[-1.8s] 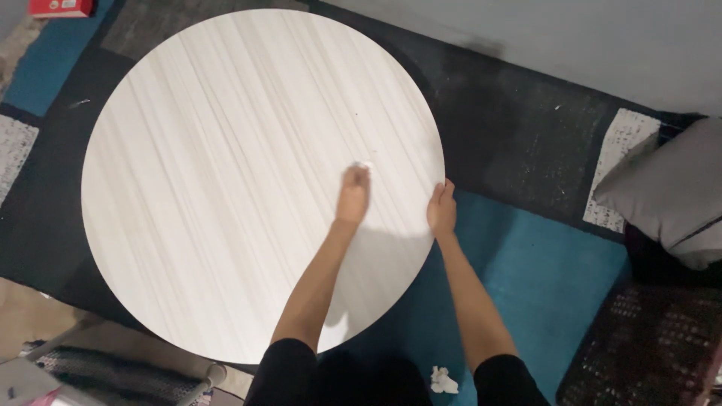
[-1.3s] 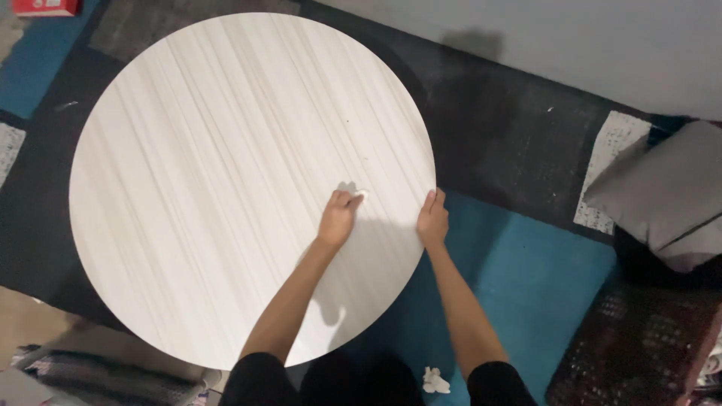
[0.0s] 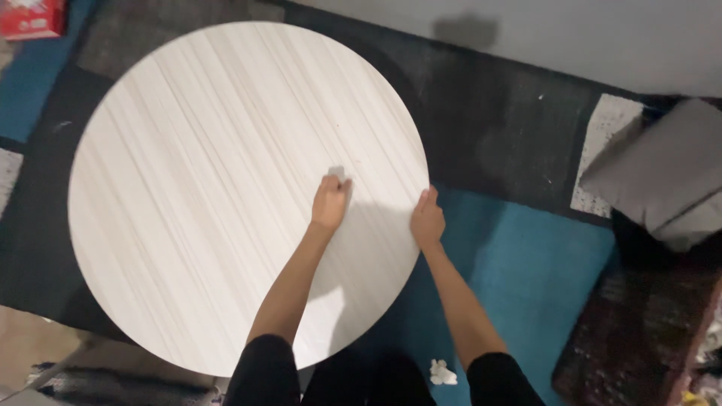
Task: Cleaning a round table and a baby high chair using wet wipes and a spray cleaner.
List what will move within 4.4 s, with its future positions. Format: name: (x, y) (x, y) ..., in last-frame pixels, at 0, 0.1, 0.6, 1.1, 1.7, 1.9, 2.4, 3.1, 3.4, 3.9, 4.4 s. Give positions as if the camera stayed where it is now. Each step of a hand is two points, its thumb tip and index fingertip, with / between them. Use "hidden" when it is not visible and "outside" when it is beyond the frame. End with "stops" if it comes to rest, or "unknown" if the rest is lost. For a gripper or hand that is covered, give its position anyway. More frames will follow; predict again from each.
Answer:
white wet wipe: (337, 177) (337, 181) (338, 193) (336, 162) (344, 172) (343, 155) (346, 156) (338, 153) (339, 161) (346, 153) (353, 179)
left hand: (349, 187)/(343, 188) (348, 194)/(344, 192) (348, 199)/(347, 194) (349, 173)/(352, 165) (350, 183)/(353, 173) (353, 167)/(356, 159) (354, 168)/(353, 161) (348, 166)/(349, 160) (348, 174)/(354, 166) (352, 168)/(359, 160) (349, 191)/(361, 182)

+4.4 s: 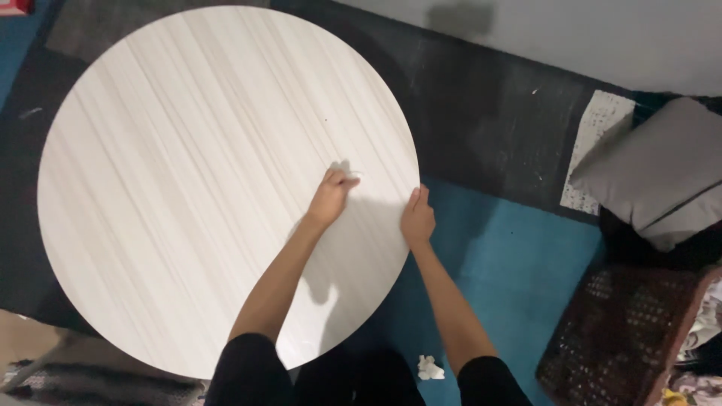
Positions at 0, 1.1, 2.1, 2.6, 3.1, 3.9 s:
white wet wipe: (346, 174) (369, 205) (358, 180) (365, 174) (391, 178) (386, 169)
left hand: (341, 185)/(354, 176) (371, 211)/(373, 200) (363, 189)/(370, 181) (371, 183)/(375, 176) (393, 191)/(403, 182) (387, 181)/(395, 173)
right hand: (415, 189)/(418, 182) (417, 186)/(419, 179) (417, 185)/(417, 180) (417, 185)/(417, 180) (426, 191)/(436, 181) (445, 210)/(420, 210)

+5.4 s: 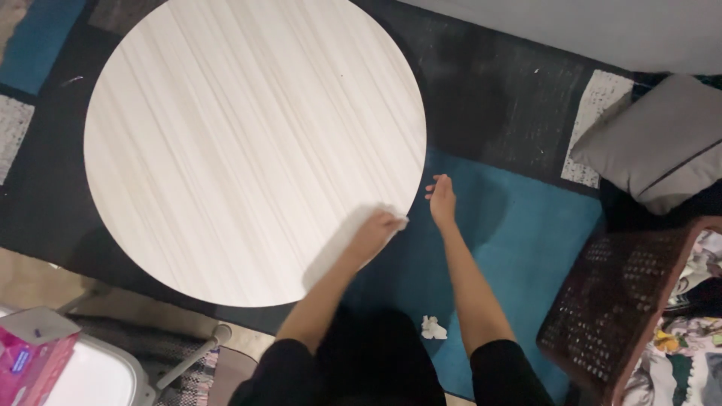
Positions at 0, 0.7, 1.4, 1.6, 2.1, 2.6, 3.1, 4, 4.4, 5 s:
white wet wipe: (395, 220) (324, 192) (292, 144) (323, 154) (316, 138) (323, 131) (313, 115) (337, 111) (356, 132) (311, 95)
left hand: (396, 229)/(403, 223) (333, 200)/(334, 194) (300, 156)/(302, 142) (322, 165)/(328, 154) (319, 143)/(318, 136) (329, 135)/(330, 129) (318, 121)/(318, 113) (341, 119)/(344, 115) (354, 144)/(362, 139) (319, 103)/(319, 98)
right hand: (444, 175)/(433, 177) (426, 166)/(427, 166) (377, 146)/(380, 137) (376, 142)/(382, 133) (376, 137)/(383, 132) (375, 135)/(383, 131) (411, 135)/(427, 131) (421, 130)/(416, 147) stops

